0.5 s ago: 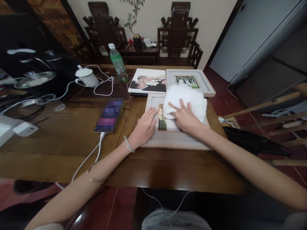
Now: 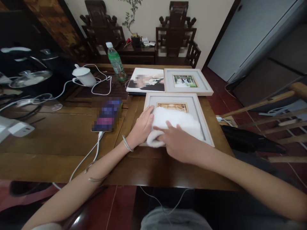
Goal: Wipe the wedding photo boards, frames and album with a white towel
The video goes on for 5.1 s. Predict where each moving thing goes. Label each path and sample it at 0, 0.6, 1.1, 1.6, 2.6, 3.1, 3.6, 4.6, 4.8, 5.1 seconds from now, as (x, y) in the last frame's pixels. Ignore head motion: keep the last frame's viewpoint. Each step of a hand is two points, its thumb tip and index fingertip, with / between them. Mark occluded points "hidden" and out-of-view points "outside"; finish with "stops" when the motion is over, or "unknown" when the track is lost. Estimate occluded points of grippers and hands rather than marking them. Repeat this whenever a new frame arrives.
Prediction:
white towel: (175, 125) (178, 119) (196, 109) (172, 116) (213, 133) (218, 135) (229, 138) stops
wooden frame with golden-toned wedding photo: (174, 118) (174, 118) (174, 118) (174, 118) (173, 127) (195, 102) (219, 75) (245, 76) (262, 68) outside
wooden frame with green garden wedding photo: (185, 81) (185, 81) (185, 81) (185, 81) (185, 81) (185, 81) (184, 81) (180, 80) (184, 78) (194, 70)
left hand: (153, 114)/(155, 107) (155, 115)/(155, 107) (157, 121)/(158, 112) (155, 117)/(155, 104) (148, 125)/(147, 129) unknown
right hand: (172, 142)/(158, 143) (182, 135)/(165, 137) (195, 121)/(180, 117) (173, 134)/(157, 136) (226, 157)/(214, 160) (218, 151)/(208, 150) (262, 91)/(259, 80) (299, 101)/outside outside outside

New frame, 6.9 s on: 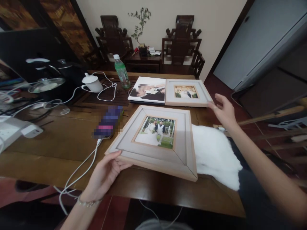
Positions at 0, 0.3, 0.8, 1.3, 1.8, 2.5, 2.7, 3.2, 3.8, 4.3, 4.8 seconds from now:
white towel: (213, 153) (213, 153) (243, 151) (219, 141) (203, 133) (196, 118) (203, 140) (198, 134) (203, 155) (193, 116) (177, 105)
wooden frame with green garden wedding photo: (156, 132) (156, 131) (157, 134) (166, 132) stops
left hand: (124, 153)/(121, 151) (121, 154)/(119, 151) (127, 151)/(124, 148) (138, 149)/(138, 147) (145, 152)/(140, 155) (142, 130)/(152, 121) (143, 130)/(152, 120) (145, 130)/(154, 121) (149, 127)/(152, 118) (151, 129)/(156, 119) (153, 129)/(156, 121)
right hand: (209, 107)/(215, 99) (209, 183)/(200, 175) (240, 138)/(237, 136) unknown

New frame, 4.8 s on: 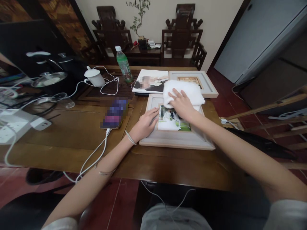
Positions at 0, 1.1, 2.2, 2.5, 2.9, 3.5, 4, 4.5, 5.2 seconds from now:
white towel: (183, 94) (209, 103) (195, 105) (199, 139) (196, 104) (201, 138) (193, 97) (195, 136) (191, 115)
right hand: (174, 103)/(170, 104) (203, 112)/(194, 112) (192, 116)/(181, 115) (201, 158)/(182, 154) (192, 117)/(179, 113) (195, 156)/(179, 152) (190, 109)/(178, 106) (190, 150)/(178, 151) (187, 129)/(174, 126)

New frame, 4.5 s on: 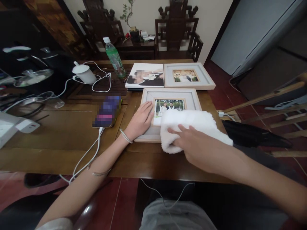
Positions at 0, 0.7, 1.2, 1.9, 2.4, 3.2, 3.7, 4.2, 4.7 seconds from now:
white towel: (192, 130) (188, 109) (183, 98) (168, 118) (169, 105) (175, 126) (208, 127) (197, 128) (209, 101)
left hand: (153, 113)/(156, 105) (154, 113)/(155, 105) (154, 112)/(156, 105) (149, 105)/(152, 98) (151, 109)/(152, 97) (151, 112)/(154, 105) stops
right hand: (187, 145)/(175, 146) (184, 123)/(171, 121) (178, 113)/(166, 109) (160, 135)/(155, 136) (154, 120)/(149, 117) (156, 141)/(156, 140) (183, 142)/(182, 142) (177, 144)/(177, 143) (201, 113)/(193, 112)

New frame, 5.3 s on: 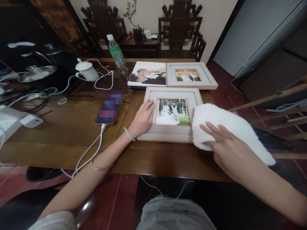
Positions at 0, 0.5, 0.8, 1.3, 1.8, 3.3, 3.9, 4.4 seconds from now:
white towel: (228, 131) (208, 96) (210, 100) (214, 123) (193, 93) (189, 130) (182, 94) (181, 125)
right hand: (216, 146)/(204, 145) (203, 107)/(193, 106) (204, 113)/(192, 112) (206, 136)/(193, 135) (188, 105)/(180, 103) (185, 147)/(175, 150) (183, 108)/(168, 106) (177, 143)/(164, 141)

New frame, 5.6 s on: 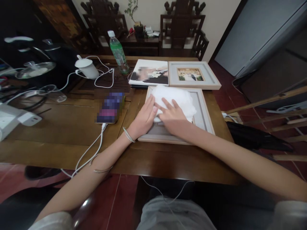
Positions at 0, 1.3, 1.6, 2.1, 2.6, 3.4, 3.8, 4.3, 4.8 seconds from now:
white towel: (173, 103) (210, 135) (198, 98) (191, 124) (188, 81) (179, 120) (184, 101) (169, 133) (171, 121)
left hand: (156, 108)/(156, 95) (149, 114)/(158, 104) (149, 114)/(158, 104) (149, 114)/(159, 104) (150, 115)/(159, 104) (150, 114)/(159, 105) (150, 114)/(159, 104) (151, 104)/(157, 100) (153, 104)/(156, 96)
right hand: (163, 116)/(157, 117) (206, 158)/(191, 157) (191, 112)/(179, 107) (190, 144)/(174, 142) (189, 105)/(171, 99) (184, 138)/(164, 134) (183, 117)/(169, 115) (155, 153)/(152, 154) (162, 139)/(155, 137)

